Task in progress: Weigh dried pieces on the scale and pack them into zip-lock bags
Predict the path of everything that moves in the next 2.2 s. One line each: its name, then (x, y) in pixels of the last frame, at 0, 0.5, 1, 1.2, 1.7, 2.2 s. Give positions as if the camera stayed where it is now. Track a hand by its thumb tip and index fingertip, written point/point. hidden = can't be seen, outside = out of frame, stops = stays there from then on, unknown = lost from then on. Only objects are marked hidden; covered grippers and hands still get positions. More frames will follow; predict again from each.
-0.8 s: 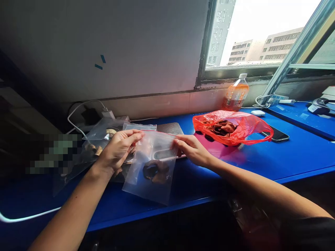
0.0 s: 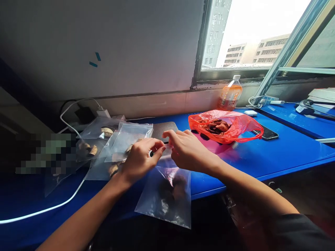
clear zip-lock bag for dark pieces: (166, 190) (164, 186) (146, 167) (152, 169) (182, 136) (133, 126)
handful of dark dried pieces: (172, 191) (173, 185) (152, 172) (158, 176) (185, 153) (133, 137)
left hand: (164, 147)/(165, 149) (160, 144)/(162, 146) (140, 132)/(139, 134) (146, 134)/(145, 136) (160, 108)/(157, 111) (121, 115)/(119, 111)
right hand: (175, 149)/(163, 138) (172, 149)/(163, 143) (172, 142)/(169, 144) (183, 148)/(176, 147) (206, 151)/(204, 132) (149, 124)/(149, 124)

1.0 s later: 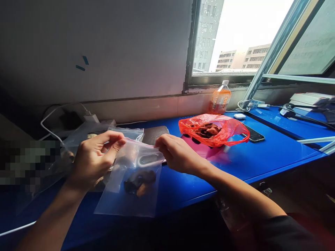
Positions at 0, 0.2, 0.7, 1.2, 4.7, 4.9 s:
clear zip-lock bag for dark pieces: (132, 178) (139, 180) (169, 145) (121, 134) (110, 149) (115, 146)
handful of dark dried pieces: (140, 182) (146, 187) (172, 162) (120, 146) (105, 158) (107, 159)
left hand: (127, 141)/(126, 142) (134, 142)/(133, 144) (145, 117)/(143, 119) (107, 123)/(107, 119) (102, 135)/(103, 129) (112, 134)/(115, 126)
right hand: (162, 149)/(158, 151) (173, 155)/(166, 154) (194, 159)/(192, 139) (137, 132)/(137, 132) unknown

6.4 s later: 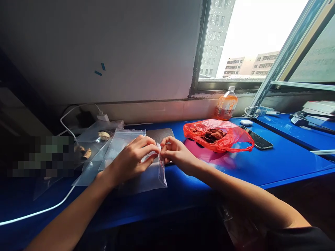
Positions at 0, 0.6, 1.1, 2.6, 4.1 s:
clear zip-lock bag for dark pieces: (147, 174) (148, 177) (147, 180) (157, 168) (239, 146)
handful of dark dried pieces: hidden hidden (139, 197) (161, 184) hidden
left hand: (155, 154)/(159, 154) (152, 154)/(156, 159) (147, 151)/(149, 155) (140, 143)/(141, 146) (191, 125)/(189, 131)
right hand: (161, 156)/(163, 146) (165, 154)/(167, 149) (162, 145)/(163, 150) (171, 131)/(174, 133) (248, 155)/(257, 145)

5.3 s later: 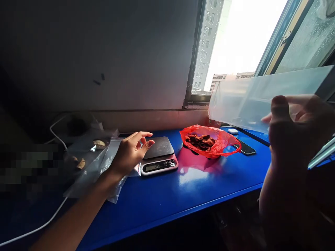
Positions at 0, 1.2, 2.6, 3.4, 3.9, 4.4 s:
clear zip-lock bag for dark pieces: (264, 101) (163, 132) (168, 198) (177, 199) (159, 177) (145, 143)
left hand: (155, 142)/(153, 136) (147, 134)/(145, 137) (163, 156)/(162, 161) (162, 156)/(162, 164) (151, 143)/(151, 148) (124, 131)/(124, 133)
right hand: (271, 98)/(271, 97) (186, 126)/(186, 132) (168, 159)/(164, 155) (168, 160)/(166, 154) (173, 148)/(172, 145) (192, 131)/(193, 130)

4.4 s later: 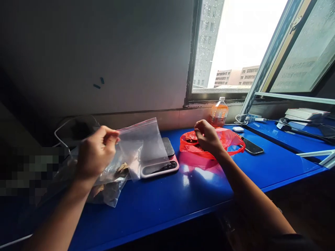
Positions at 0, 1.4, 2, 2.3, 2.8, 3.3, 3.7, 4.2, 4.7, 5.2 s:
clear zip-lock bag for dark pieces: (142, 146) (215, 172) stops
red plastic bag of dried pieces: (209, 144) (204, 138) stops
left hand: (122, 135)/(122, 136) (145, 163)/(148, 173) (141, 156)/(149, 158) (133, 147)/(138, 148) (134, 148)/(136, 150) (136, 149)/(137, 153) (135, 148)/(137, 151) (136, 150)/(138, 153) (133, 157)/(132, 153) (134, 157)/(132, 153)
right hand: (192, 132)/(193, 131) (214, 135)/(219, 130) (187, 156)/(183, 154) (196, 137)/(195, 132) (180, 145)/(177, 145) (177, 150)/(178, 152) (180, 147)/(179, 148) (179, 146)/(180, 148) (198, 126)/(198, 124) (187, 137)/(187, 136)

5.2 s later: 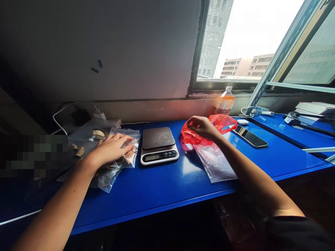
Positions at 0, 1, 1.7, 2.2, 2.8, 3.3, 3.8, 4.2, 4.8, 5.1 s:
red plastic bag of dried pieces: (207, 132) (207, 132) (207, 132) (207, 132) (203, 131) (203, 124) (207, 128) stops
zip-lock bag of tan slices: (119, 156) (119, 156) (119, 156) (119, 156) (117, 156) (126, 142) (151, 162) (151, 175) (149, 181) (146, 190)
left hand: (134, 145)/(132, 141) (135, 145)/(134, 141) (134, 145)/(134, 141) (134, 146)/(134, 142) (126, 140)/(120, 130) (139, 137)/(138, 122) (158, 154)/(163, 143) (160, 152)/(163, 150) (158, 151)/(159, 155) (158, 154)/(161, 160)
right hand: (188, 126)/(188, 126) (189, 124)/(185, 123) (197, 117)/(193, 117) (231, 99)/(229, 95) (205, 127)/(204, 128) (189, 109)/(190, 109) (167, 145)/(163, 141) (165, 152)/(165, 143) (162, 156)/(163, 148) (163, 157)/(165, 150)

